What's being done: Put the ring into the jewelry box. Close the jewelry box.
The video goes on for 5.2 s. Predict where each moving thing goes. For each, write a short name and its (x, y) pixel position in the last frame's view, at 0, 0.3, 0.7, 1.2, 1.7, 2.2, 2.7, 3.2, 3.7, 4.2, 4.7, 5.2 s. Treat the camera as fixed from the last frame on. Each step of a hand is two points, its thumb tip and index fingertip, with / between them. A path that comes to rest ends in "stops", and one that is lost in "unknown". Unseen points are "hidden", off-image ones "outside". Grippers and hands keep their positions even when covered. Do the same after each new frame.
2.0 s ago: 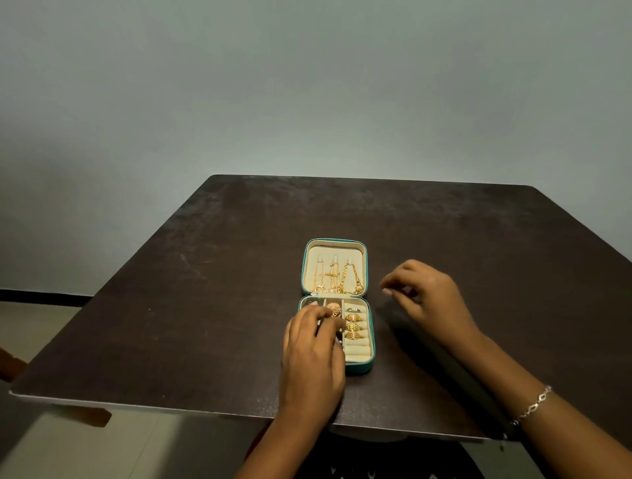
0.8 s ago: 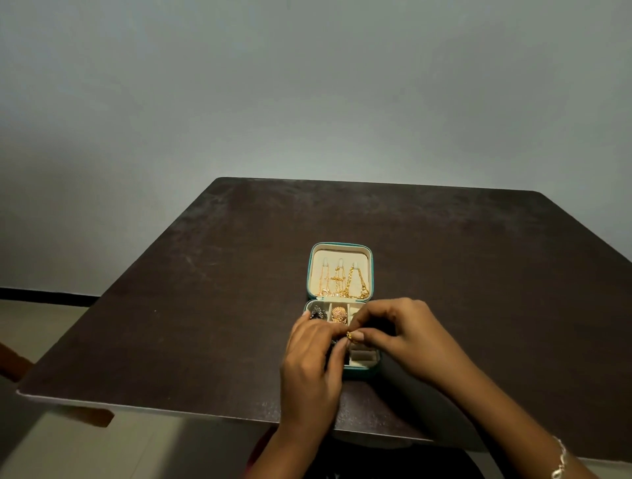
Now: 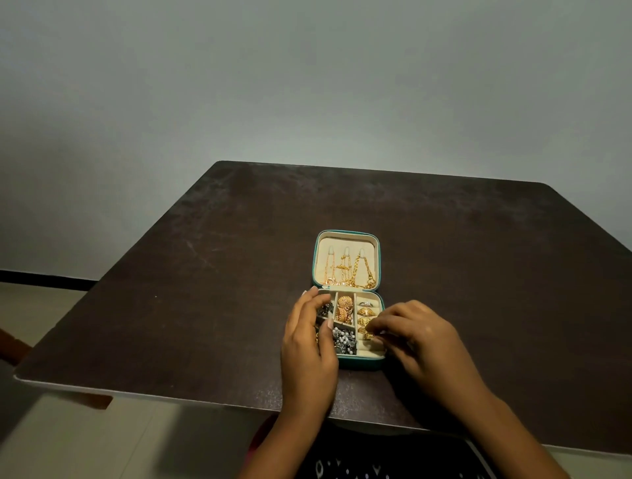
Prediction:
gold ring: (367, 335) (366, 336) (367, 336) (433, 304) (433, 304) (433, 304) (433, 304) (433, 304) (433, 304) hidden hidden hidden
teal jewelry box: (349, 315) (349, 315) (349, 315) (349, 315) (349, 315) (395, 287) (411, 279) (409, 283) (413, 285) (414, 292) stops
left hand: (325, 317)/(330, 293) (323, 317)/(330, 293) (322, 316)/(333, 294) (308, 309)/(311, 283) (307, 260)/(330, 270) (355, 236)/(378, 243) (378, 241)/(393, 235) (386, 233)/(385, 234) (379, 226)/(384, 233) (369, 237)/(391, 242) (373, 229)/(396, 241) (364, 231)/(390, 240)
right hand: (374, 339)/(365, 330) (369, 341)/(362, 330) (391, 338)/(372, 331) (406, 334)/(376, 310) (403, 275)/(368, 269) (442, 247)/(417, 253) (453, 248)/(427, 249) (470, 249)/(445, 238) (494, 246)/(446, 246) (469, 255)/(456, 254) (420, 283)/(412, 265) (419, 334)/(418, 264)

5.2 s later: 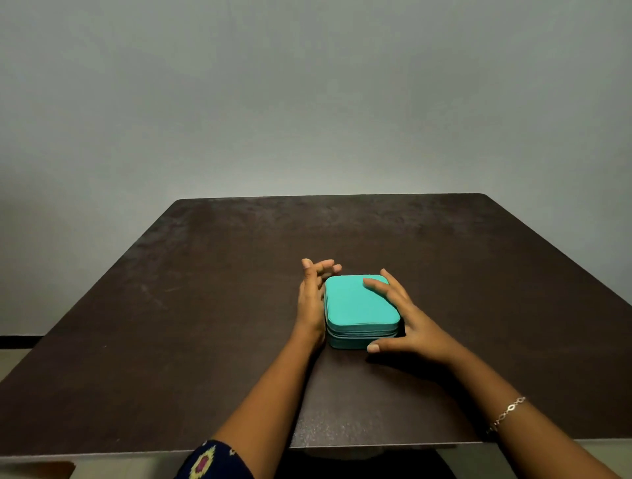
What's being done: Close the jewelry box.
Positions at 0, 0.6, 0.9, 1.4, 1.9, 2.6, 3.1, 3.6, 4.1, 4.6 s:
left hand: (309, 257)/(336, 263) (329, 284)/(342, 282) (330, 283)/(339, 280) (326, 278)/(340, 281) (316, 279)/(318, 279) (310, 320)/(314, 320) (341, 352)/(336, 355) (338, 306)/(320, 272) (353, 325)/(339, 279) (357, 328)/(338, 279)
right hand: (364, 351)/(360, 283) (365, 348)/(360, 286) (366, 351)/(360, 288) (366, 349)/(361, 288) (366, 348)/(360, 288) (365, 347)/(360, 289) (365, 347)/(361, 288) (398, 352)/(398, 339) (341, 343)/(350, 347) (349, 335)/(349, 350)

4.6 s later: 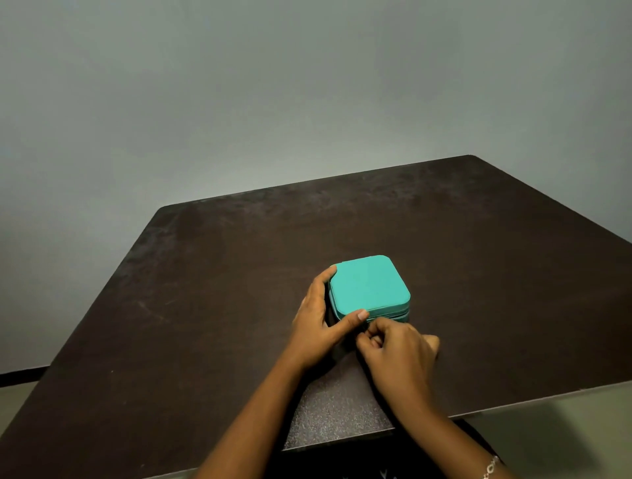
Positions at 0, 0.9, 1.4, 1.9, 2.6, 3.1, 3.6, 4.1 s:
teal jewelry box: (369, 292) (369, 294) (369, 295) (368, 294) (370, 294) (354, 271) (342, 245) (338, 241)
left hand: (369, 312)/(342, 265) (370, 316)/(340, 267) (370, 318)/(342, 268) (371, 317)/(345, 268) (375, 311)/(333, 260) (343, 253)/(342, 252) (337, 238)/(332, 234) (340, 258)/(309, 233)
right hand: (361, 320)/(364, 335) (422, 320)/(425, 328) (420, 280)/(419, 289) (400, 254)/(402, 259) (397, 255)/(388, 259) (385, 250)/(360, 254) (354, 232)/(359, 227) (340, 258)/(358, 222)

